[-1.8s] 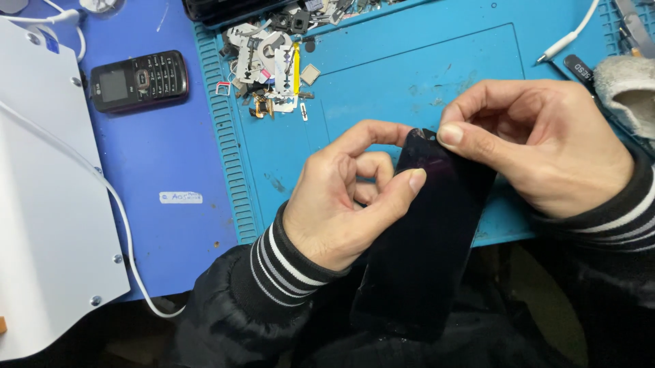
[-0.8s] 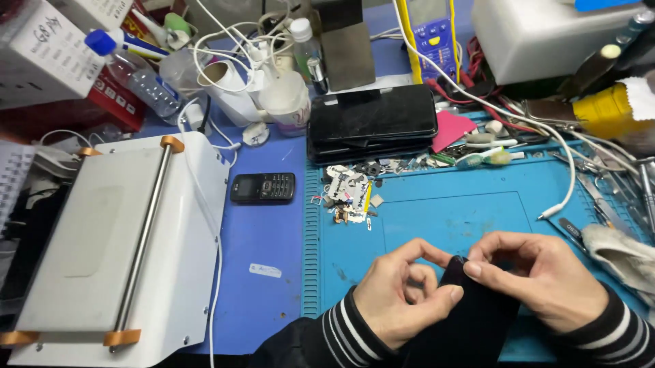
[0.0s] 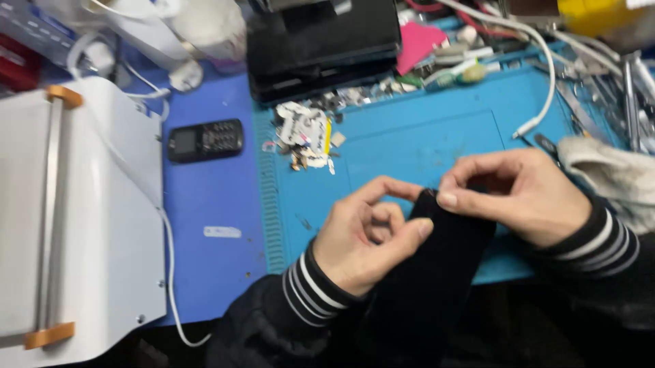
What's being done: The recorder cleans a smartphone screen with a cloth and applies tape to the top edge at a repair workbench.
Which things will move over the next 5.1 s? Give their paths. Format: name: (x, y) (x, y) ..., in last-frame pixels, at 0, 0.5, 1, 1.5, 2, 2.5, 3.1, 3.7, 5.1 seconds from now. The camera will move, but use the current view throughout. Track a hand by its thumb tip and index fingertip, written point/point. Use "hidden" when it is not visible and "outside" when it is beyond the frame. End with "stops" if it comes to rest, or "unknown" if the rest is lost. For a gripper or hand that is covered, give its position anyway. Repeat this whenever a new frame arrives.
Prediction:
black smartphone screen: (427, 276) (426, 276) (426, 268) (428, 273) (438, 262) (430, 263) (435, 267) (432, 268) (436, 240)
left hand: (422, 232)/(421, 199) (421, 223)/(420, 186) (430, 230)/(426, 201) (427, 233)/(425, 198) (425, 232)/(430, 185) (412, 223)/(411, 184) (414, 213)/(413, 196) (410, 211)/(409, 194) (371, 188)/(366, 189)
right hand: (450, 202)/(445, 200) (453, 192)/(441, 190) (448, 206)/(449, 205) (451, 210)/(448, 205) (450, 206)/(443, 205) (445, 199)/(436, 190) (442, 199)/(439, 194) (441, 193)/(437, 189) (463, 159)/(450, 147)

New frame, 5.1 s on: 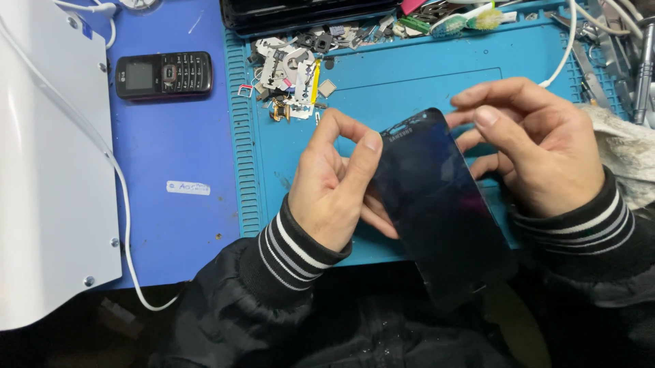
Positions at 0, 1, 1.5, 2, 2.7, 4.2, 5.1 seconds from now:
black smartphone screen: (443, 209) (431, 132) (431, 175) (425, 185) (395, 197) (417, 182) (383, 174)
off-white cleaning cloth: (624, 151) (624, 151) (624, 151) (624, 151) (624, 151) outside (625, 85)
left hand: (374, 142)/(365, 145) (358, 140)/(334, 131) (364, 133)/(400, 136) (388, 160)/(393, 150) (337, 172)/(338, 137) (385, 208)/(375, 164) (340, 170)/(343, 148)
right hand: (478, 118)/(464, 104) (450, 194)/(459, 93) (455, 222)/(459, 122) (450, 228)/(442, 141) (422, 231)/(417, 162) outside unknown

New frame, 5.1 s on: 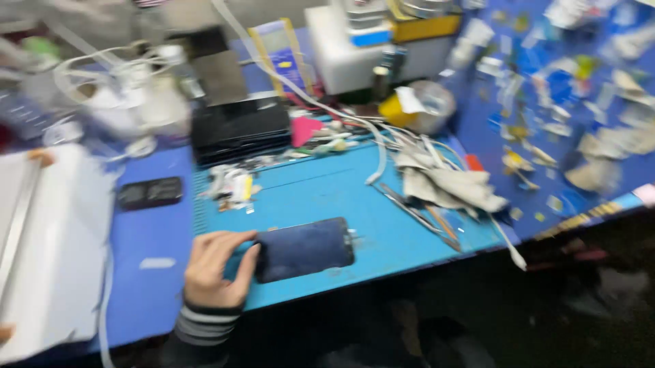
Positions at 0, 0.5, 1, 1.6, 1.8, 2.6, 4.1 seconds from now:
roll of masking tape: hidden hidden (449, 298) (286, 210) (286, 215) (293, 221) (362, 211)
left hand: (254, 251)/(252, 234) (240, 255)/(235, 234) (253, 283)/(248, 248) (255, 247)/(241, 218) (254, 241)/(240, 219) (240, 238)/(230, 234) (232, 254)/(225, 256)

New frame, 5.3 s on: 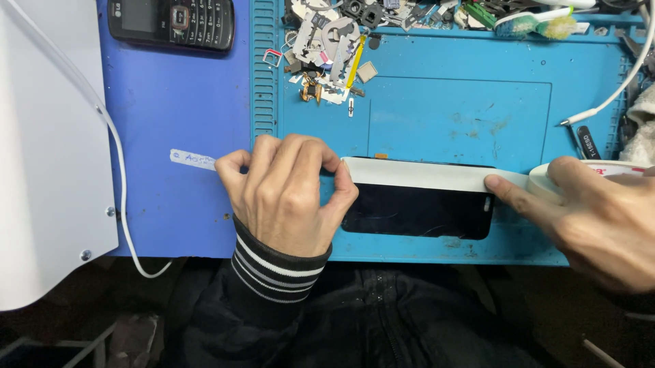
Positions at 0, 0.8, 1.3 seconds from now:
roll of masking tape: (596, 184) (593, 184) (614, 170)
left hand: (334, 162)/(330, 168) (336, 161)/(331, 168) (338, 146)/(333, 154)
right hand: (560, 191)/(490, 172) (550, 186)/(488, 166) (541, 175)/(504, 145)

